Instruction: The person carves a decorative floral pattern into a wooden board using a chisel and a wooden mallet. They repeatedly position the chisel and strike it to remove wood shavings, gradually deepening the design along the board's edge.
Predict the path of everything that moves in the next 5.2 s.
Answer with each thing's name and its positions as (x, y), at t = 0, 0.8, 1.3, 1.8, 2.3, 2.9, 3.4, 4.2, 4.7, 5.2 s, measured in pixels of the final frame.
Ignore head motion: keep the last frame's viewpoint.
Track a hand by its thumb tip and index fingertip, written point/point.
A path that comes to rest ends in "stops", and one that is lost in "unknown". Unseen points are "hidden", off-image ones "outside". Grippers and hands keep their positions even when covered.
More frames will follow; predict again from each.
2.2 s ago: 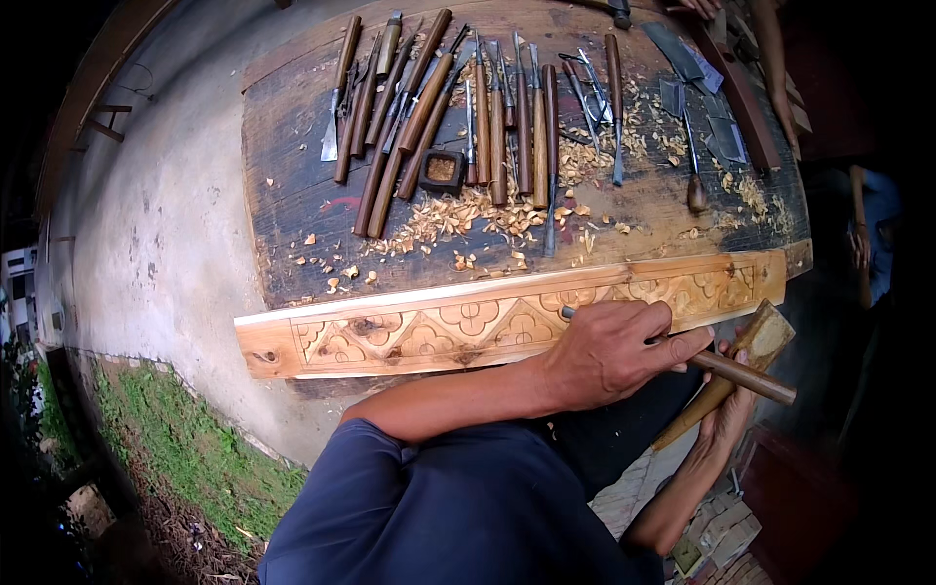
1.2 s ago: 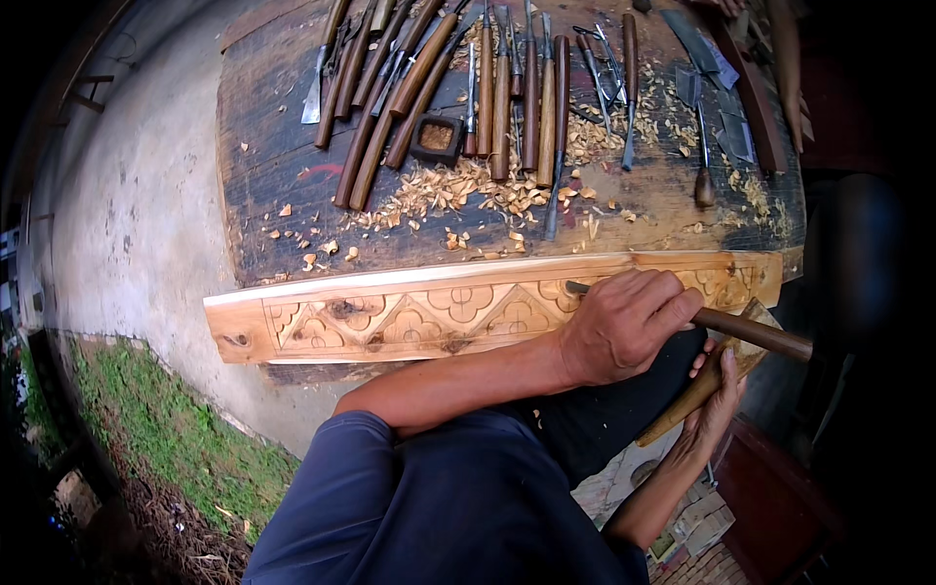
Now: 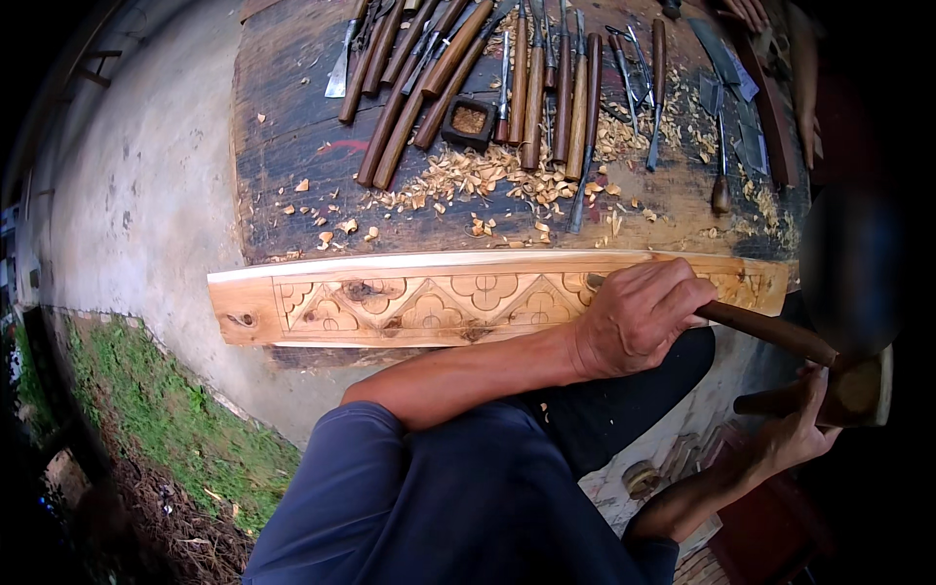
wooden-handled carving chisel: (714, 312) (707, 305) (627, 414) (362, 76) (367, 63) (558, 136) (571, 184) (578, 225) (586, 211) (627, 166)
wooden mallet: (834, 395) (853, 343) (721, 375) (712, 362) (708, 360) (698, 388) (706, 369) (711, 353) stops
left hand: (692, 321)/(705, 295) (686, 311)/(698, 291) (607, 398)/(628, 388) (445, 89)/(432, 60) (443, 92)/(439, 80) (600, 180)/(585, 167) (618, 216)/(600, 199) (635, 253)/(626, 240) (643, 251)/(637, 241) (667, 239)/(655, 229)
right hand: (814, 361)/(833, 356) (837, 348)/(867, 348) (695, 371)/(711, 363) (688, 362)/(705, 355) (681, 364)/(704, 355) (666, 391)/(694, 381) (678, 373)/(697, 363) (688, 359)/(710, 348) stops

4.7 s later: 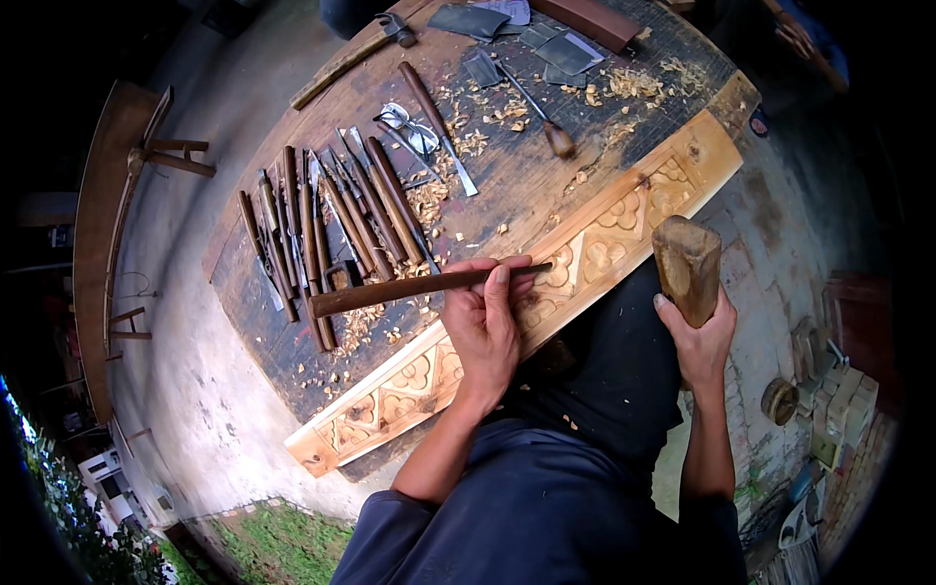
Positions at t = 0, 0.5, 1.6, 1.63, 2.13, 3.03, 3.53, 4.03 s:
wooden-handled carving chisel: (424, 285) (429, 226) (458, 209) (460, 210) (453, 213) (434, 335) (430, 351) (419, 361)
wooden mallet: (687, 271) (689, 270) (552, 68) (504, 66) (355, 111) (409, 142) (375, 280) (346, 350)
left hand: (499, 268)/(494, 262) (511, 240)/(504, 238) (530, 242)/(522, 237) (531, 242)/(523, 237) (525, 244)/(518, 239) (512, 288)/(494, 288) (524, 314)/(503, 288) (530, 317)/(502, 284)
right hand: (662, 299)/(681, 273) (663, 299)/(681, 272) (604, 112)/(584, 16) (589, 94)/outside (487, 98)/(409, 35) (498, 212)/(442, 79) (470, 241)/(425, 188) (419, 270)/(409, 250)

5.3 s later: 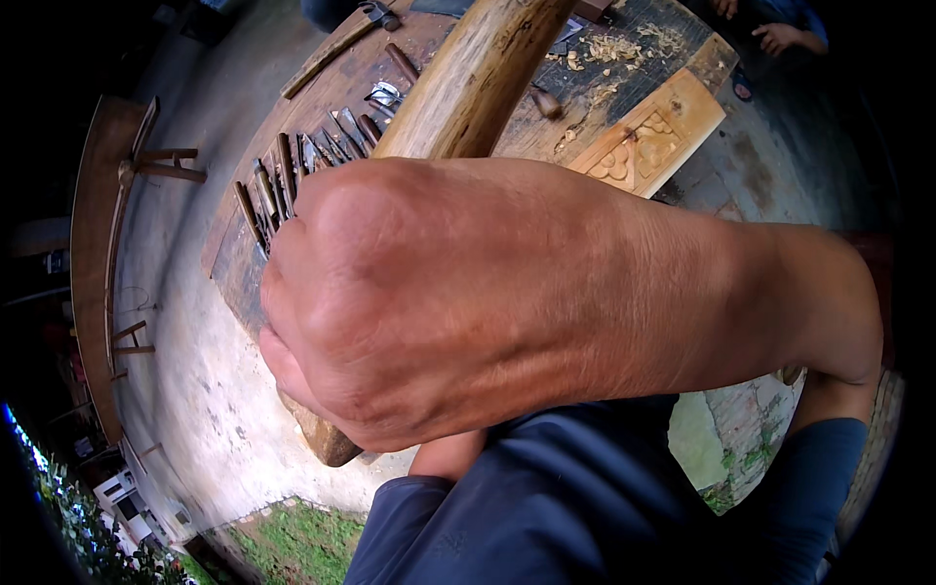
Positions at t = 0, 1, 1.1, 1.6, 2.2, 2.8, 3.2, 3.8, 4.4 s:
wooden-handled carving chisel: hidden hidden hidden hidden (452, 208) (470, 189) (410, 203) (342, 210) (469, 195)
wooden mallet: (439, 124) (367, 83) (449, 27) (478, 11) outside (412, 141) (518, 119) (472, 148) (400, 29)
left hand: (524, 289)/(500, 257) (527, 250)/(501, 224) (536, 246)/(513, 219) (531, 249)/(508, 227) (528, 211)/(509, 192) (531, 206)/(509, 194) (477, 203)/(453, 190) (499, 215)/(483, 196) (526, 213)/(512, 195)
right hand: (450, 228)/(429, 193) (574, 235)/(574, 191) (577, 229)/(577, 182) (491, 170)/(445, 118) (514, 113)/(443, 43) (492, 22)/outside (568, 130)/(512, 41) (537, 149)/(466, 63) (509, 49)/outside

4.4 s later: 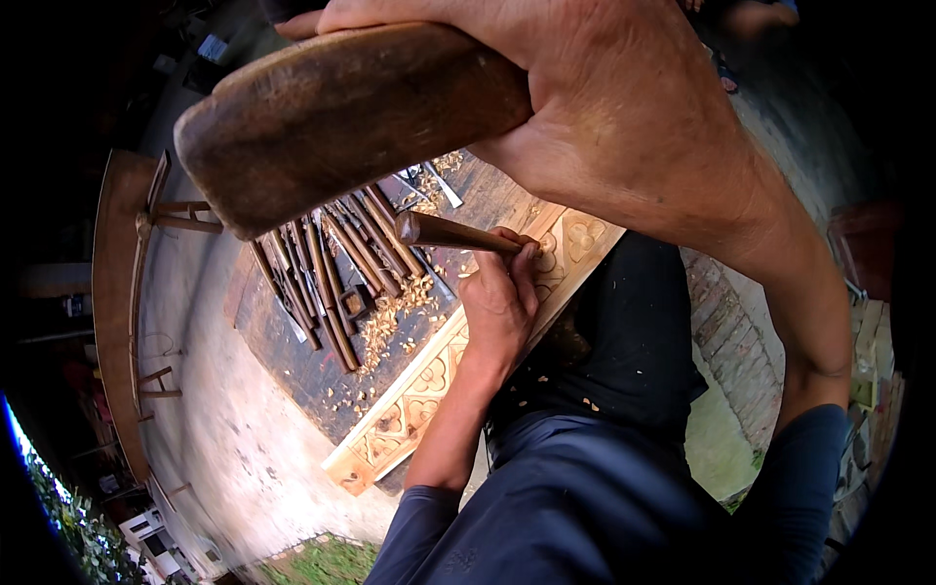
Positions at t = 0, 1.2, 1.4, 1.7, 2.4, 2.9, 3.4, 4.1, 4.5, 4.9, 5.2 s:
wooden-handled carving chisel: (468, 237) (459, 231) (460, 231) (452, 228) (444, 228) (445, 222) (441, 225) (593, 206) (546, 131) (498, 147) (646, 185)
wooden mallet: (366, 120) (442, 161) (437, 160) (425, 160) (387, 146) (355, 166) (339, 142) (694, 173) (670, 215) (674, 213) (685, 231)
left hand: (523, 249)/(507, 234) (492, 236)/(483, 228) (493, 236)/(484, 229) (496, 239)/(487, 231) (510, 241)/(501, 234) (505, 242)/(492, 228) (510, 243)/(496, 232) (537, 225)/(543, 210) (541, 195)/(526, 163) (520, 180)/(526, 172) (646, 198)/(632, 168)
right hand: (463, 119)/(430, 63) (495, 147)/(404, 90) (487, 151)/(396, 89) (498, 146)/(408, 75) (449, 127)/(407, 69) (408, 76)/(397, 56) (410, 74)/(358, 55) (674, 181)/(674, 158) (650, 212)/(650, 198) (654, 206)/(650, 194) (667, 203)/(664, 181)

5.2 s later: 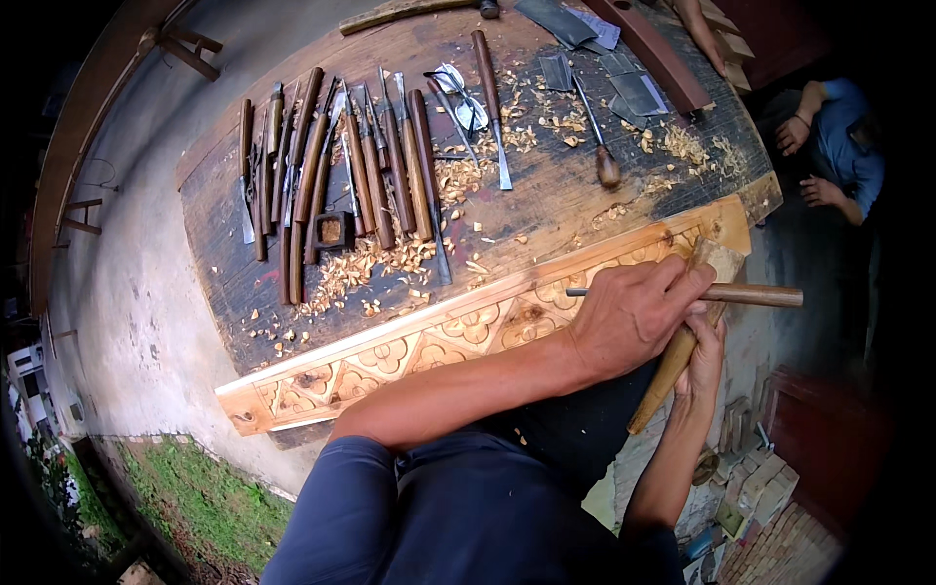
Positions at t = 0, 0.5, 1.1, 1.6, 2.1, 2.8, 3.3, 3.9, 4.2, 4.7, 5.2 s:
wooden-handled carving chisel: (702, 292) (693, 244) (678, 233) (673, 231) (677, 237) (684, 264) (698, 302) (689, 299) (684, 278) (673, 244) (701, 322)
wooden mallet: (687, 333) (694, 328) (698, 316) (698, 314) (846, 253) (853, 258) (841, 286) (833, 285) (840, 285) (838, 195) (847, 273)
left hand: (694, 302)/(701, 271) (687, 265)/(683, 229) (677, 248)/(669, 220) (677, 248)/(666, 218) (675, 255)/(662, 222) (685, 286)/(673, 254) (694, 322)/(684, 290) (691, 317)/(682, 286) (690, 293)/(671, 265) (677, 261)/(660, 239) (692, 330)/(698, 300)
right hand: (689, 303)/(693, 281) (692, 302)/(690, 284) (692, 303)/(689, 276) (691, 301)/(689, 276) (825, 234)/(845, 213) (838, 231)/(847, 206) (815, 272)/(834, 249) (800, 280)/(819, 253) (812, 269)/(837, 244) (816, 216)/(841, 185) (813, 257)/(844, 234)

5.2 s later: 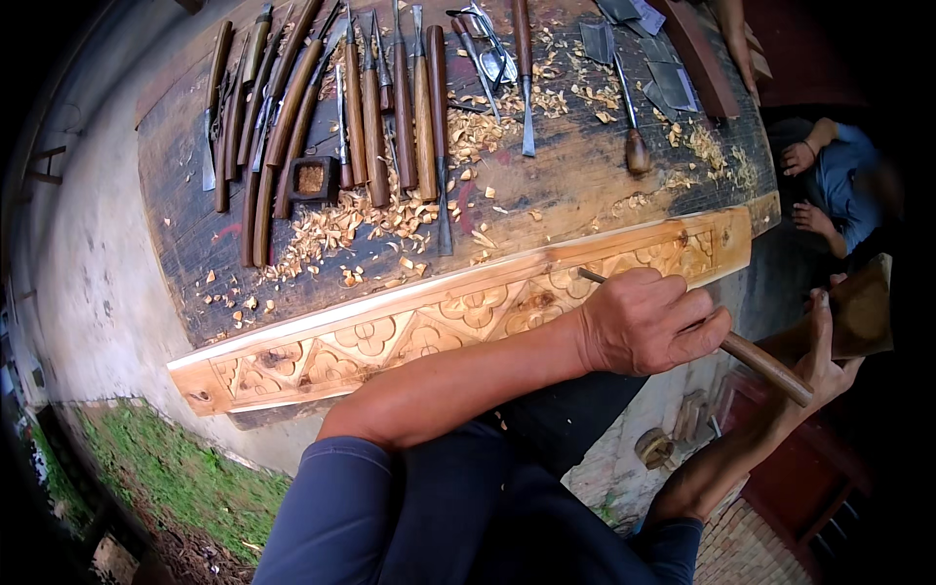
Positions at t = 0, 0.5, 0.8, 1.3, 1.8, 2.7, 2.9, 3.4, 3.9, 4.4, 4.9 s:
wooden-handled carving chisel: (717, 336) (713, 302) (714, 294) (716, 288) (715, 274) (715, 314) (718, 304) (712, 276) (703, 288) (674, 237) (583, 103)
wooden mallet: (845, 319) (829, 307) (826, 301) (823, 294) (850, 310) (860, 329) (858, 326) (856, 327) (852, 351) (691, 341) (679, 333)
left hand: (704, 341)/(720, 315) (704, 319)/(710, 284) (708, 312)/(708, 276) (711, 306)/(711, 273) (711, 290)/(705, 261) (716, 330)/(711, 297) (716, 319)/(708, 287) (714, 292)/(698, 261) (701, 307)/(685, 275) (617, 268)/(632, 240) (584, 224)/(577, 212)
right hand: (820, 295)/(849, 283) (792, 297)/(823, 285) (789, 293)/(821, 280) (787, 289)/(818, 275) (830, 284)/(855, 272) (844, 301)/(860, 282) (838, 297)/(857, 279) (849, 294)/(870, 275) (847, 323)/(874, 304) (679, 341)/(690, 318) (659, 334)/(671, 315)

